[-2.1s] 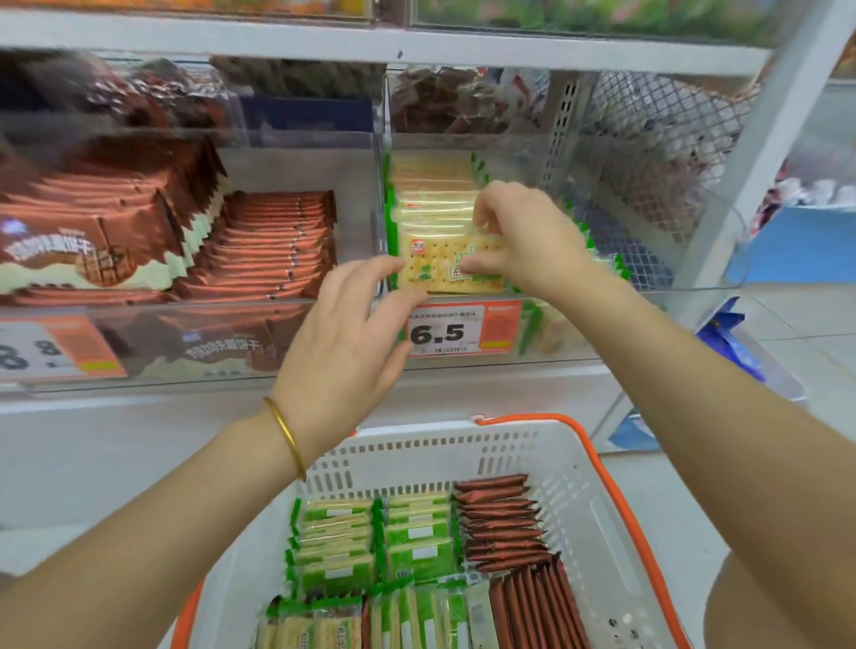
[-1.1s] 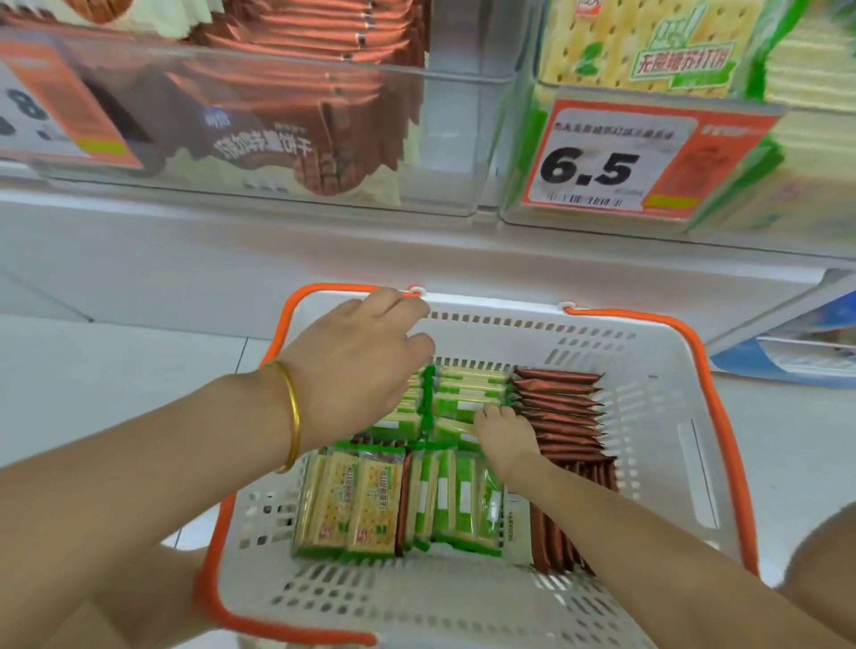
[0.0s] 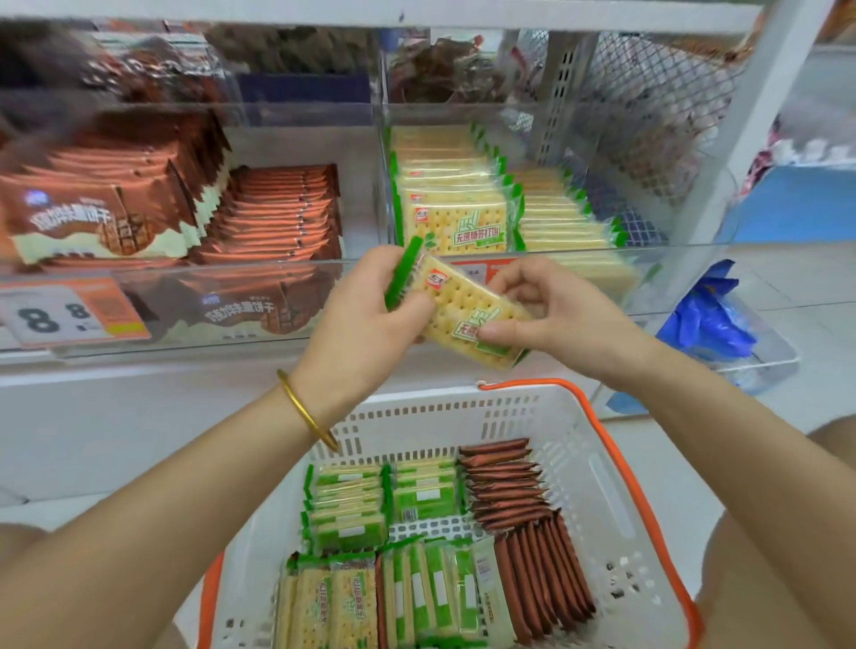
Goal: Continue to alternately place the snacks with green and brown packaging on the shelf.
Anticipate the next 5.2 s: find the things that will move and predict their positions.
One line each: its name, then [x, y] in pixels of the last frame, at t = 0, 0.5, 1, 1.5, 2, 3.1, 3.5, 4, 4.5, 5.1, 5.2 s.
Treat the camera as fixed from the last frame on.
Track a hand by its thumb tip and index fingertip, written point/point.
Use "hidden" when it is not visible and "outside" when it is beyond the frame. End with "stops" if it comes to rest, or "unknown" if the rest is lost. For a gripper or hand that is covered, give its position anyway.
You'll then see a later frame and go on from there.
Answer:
green-edged cracker pack: [464, 313] [466, 215] [461, 230] [464, 233] [464, 233] [464, 233] [464, 233] [464, 233] hidden hidden hidden
green-edged cracker pack: [464, 586] [464, 586] [464, 586] [464, 586] [462, 591] [467, 337] [469, 223] [464, 233] [466, 221] stops
green-edged cracker pack: [440, 589] [440, 589] [440, 589] [440, 589] [440, 589] [440, 589] [440, 589] [440, 589] [440, 589] [463, 597] [467, 582]
left hand: [435, 288]/[440, 272] [408, 286]/[399, 238] [408, 302]/[407, 254] [367, 460]/[383, 431] [387, 451]/[401, 424] [436, 319]/[450, 283] [408, 293]/[409, 239] [412, 317]/[424, 270] [399, 435]/[412, 400] [404, 461]/[416, 430] [416, 466]/[427, 431]
right hand: [474, 336]/[483, 302] [477, 219]/[485, 180] [481, 221]/[485, 177] [456, 531]/[440, 507] [433, 575]/[432, 552] [494, 339]/[498, 310] [490, 217]/[509, 186] [490, 238]/[503, 192] [454, 505]/[440, 487] [465, 570]/[469, 555] [468, 557]/[474, 546]

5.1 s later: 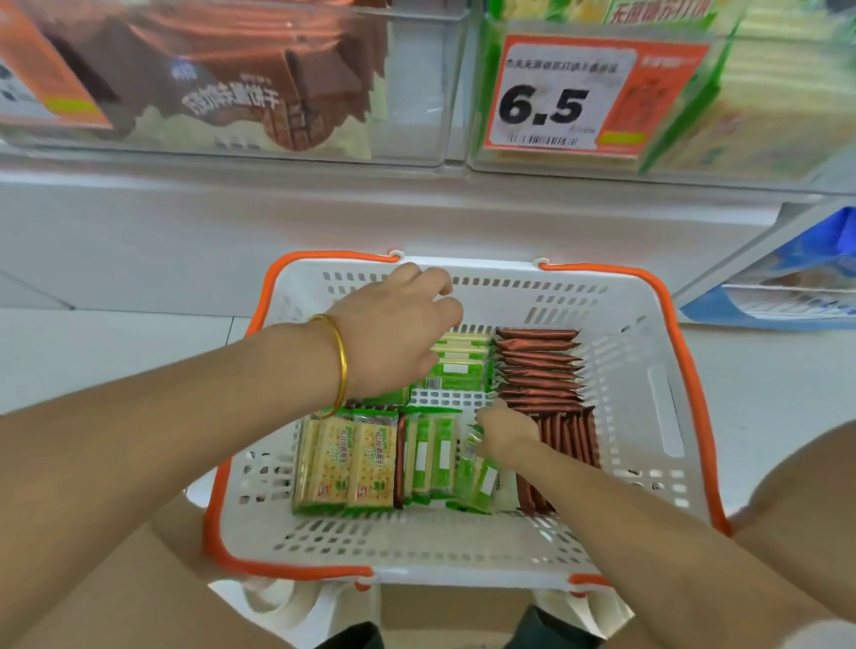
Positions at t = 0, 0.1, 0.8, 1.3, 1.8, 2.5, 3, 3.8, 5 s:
green-edged cracker pack: [477, 471] [486, 464] hidden hidden outside outside outside outside outside
left hand: [440, 343]/[460, 308] [454, 350]/[472, 312] [731, 222]/[701, 96] outside outside outside outside outside [410, 368]/[405, 349]
right hand: [482, 444]/[488, 431] [488, 435]/[497, 427] [734, 57]/[753, 91] outside outside outside [670, 3]/outside outside [450, 428]/[447, 388]

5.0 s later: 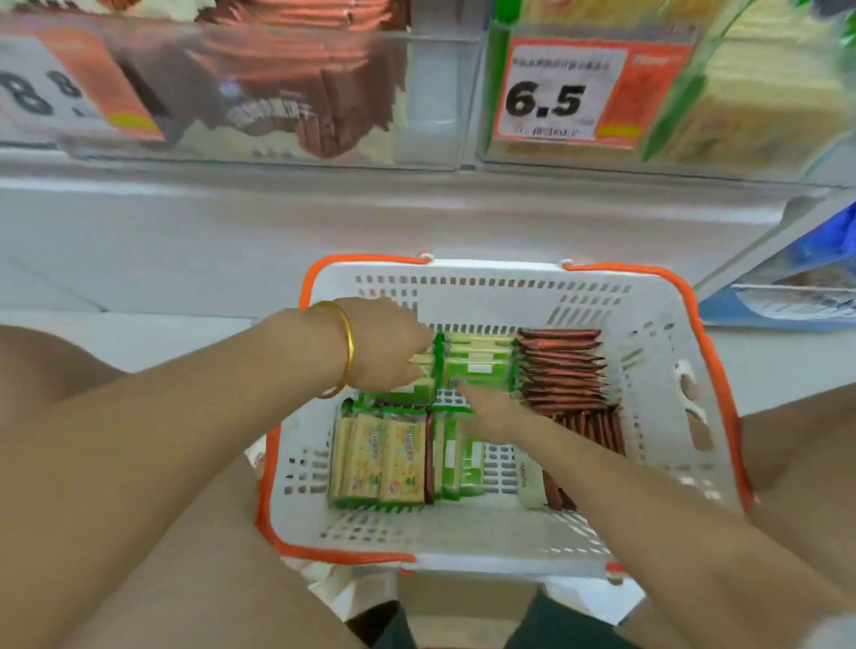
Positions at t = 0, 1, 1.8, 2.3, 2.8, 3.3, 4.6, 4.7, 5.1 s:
green-edged cracker pack: [472, 455] [554, 305] outside outside outside outside stops
green-edged cracker pack: [449, 455] [449, 455] [449, 455] [449, 455] [449, 455] [449, 455] [584, 267] [603, 233] outside
left hand: [427, 360]/[421, 344] [529, 320]/[530, 291] outside outside outside [574, 181]/[579, 161] [574, 272]/[582, 243] [610, 236]/[607, 200] outside
right hand: [462, 425]/[460, 388] [583, 266]/[575, 285] outside outside outside [629, 218]/[649, 223] [627, 224]/[604, 270] [714, 154]/[647, 204] outside

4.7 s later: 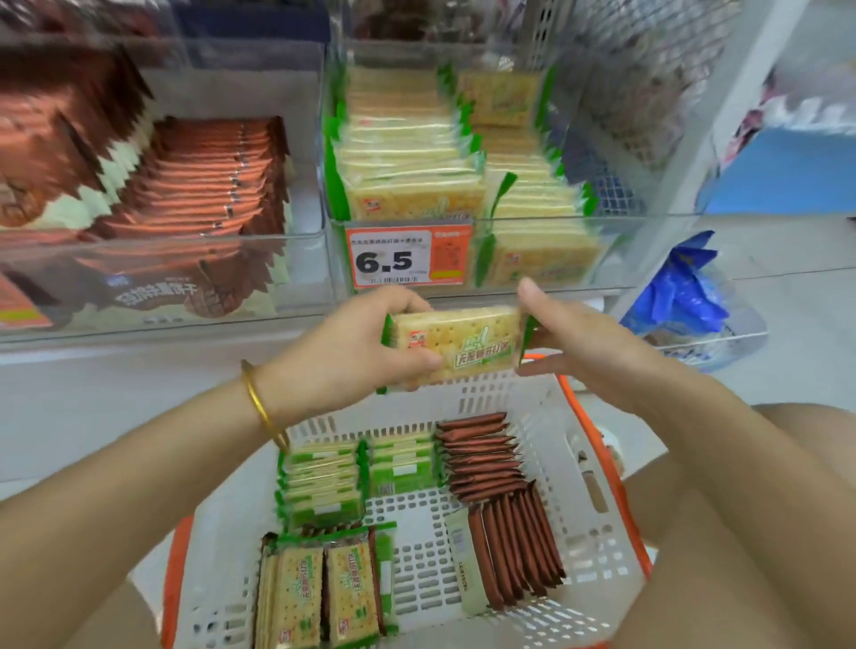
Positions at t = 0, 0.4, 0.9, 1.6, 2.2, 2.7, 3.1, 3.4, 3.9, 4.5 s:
green-edged cracker pack: [455, 344] [589, 125] [503, 100] [516, 102] [516, 102] [516, 102] [516, 102] [516, 102] hidden hidden
green-edged cracker pack: [401, 474] [401, 474] [401, 474] [401, 474] [410, 467] [429, 444] [421, 402] [458, 346] [539, 97] [498, 111]
left hand: [446, 354]/[441, 327] [475, 79]/[473, 49] [470, 132]/[470, 108] [395, 399]/[398, 394] [393, 490]/[408, 452] [417, 426]/[440, 420] [393, 343]/[413, 334] [428, 336]/[448, 308] [485, 124]/[475, 112] [477, 131]/[474, 112]
right hand: [506, 287]/[485, 316] [610, 146]/[611, 128] [520, 93]/[547, 79] [469, 288]/[484, 297] [463, 453]/[473, 457] [464, 398]/[466, 406] [454, 350]/[446, 348] [503, 328]/[479, 307] [555, 102]/[588, 69] [515, 111]/[559, 93]

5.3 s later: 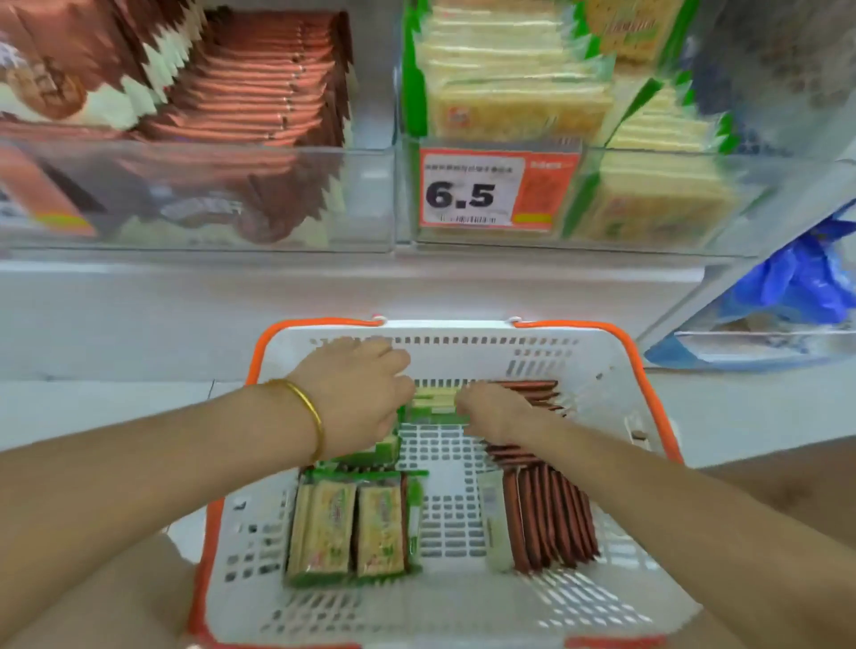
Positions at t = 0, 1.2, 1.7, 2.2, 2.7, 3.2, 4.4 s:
green-edged cracker pack: [436, 408] [509, 334] [768, 29] [617, 23] [621, 22] [634, 20] [634, 20]
green-edged cracker pack: hidden [441, 398] [441, 398] [441, 398] [441, 398] [437, 398] [499, 331]
left hand: [399, 398]/[400, 385] [500, 329]/[498, 294] outside [595, 36]/[575, 10] outside [384, 414]/[389, 404] [487, 333]/[488, 310]
right hand: [470, 420]/[461, 411] [562, 319]/[547, 291] [795, 38]/[851, 10] [662, 4]/outside outside [463, 415]/[447, 403] [580, 343]/[566, 302]

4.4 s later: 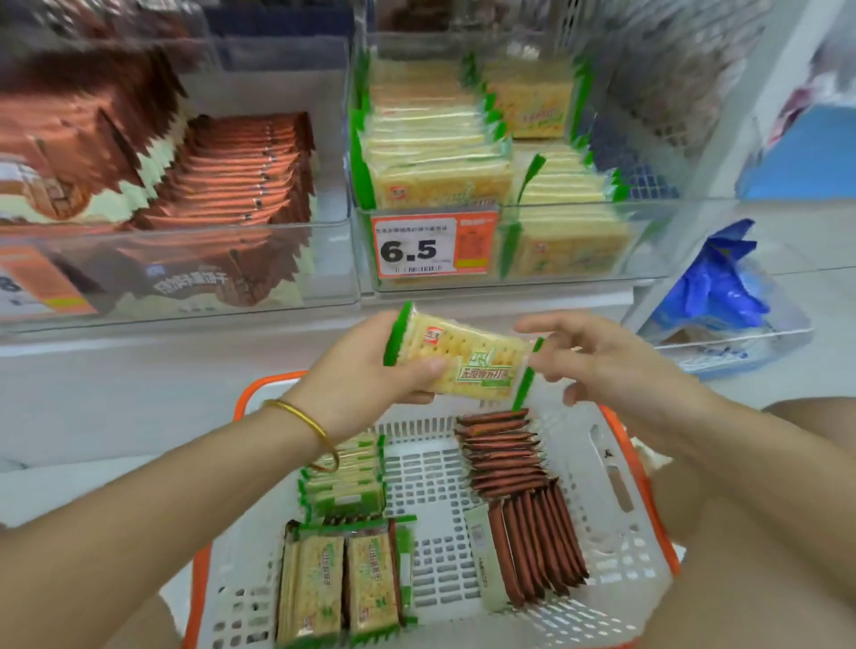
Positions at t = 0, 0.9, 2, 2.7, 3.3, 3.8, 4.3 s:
green-edged cracker pack: [461, 359] [527, 121] [535, 112] [535, 112] [535, 112] [535, 112] hidden
green-edged cracker pack: [344, 502] [344, 502] [344, 502] [348, 497] [409, 392] [554, 253] [563, 107]
left hand: [444, 358]/[442, 338] [496, 112]/[484, 96] [340, 436]/[338, 412] [303, 471]/[311, 445] [409, 411]/[410, 361] [496, 232]/[498, 206] [511, 116]/[492, 129]
right hand: [524, 359]/[509, 325] [548, 111]/[572, 101] [412, 417]/[419, 424] [392, 489]/[377, 494] [414, 371]/[414, 394] [591, 265]/[567, 253] [572, 112]/[584, 91]

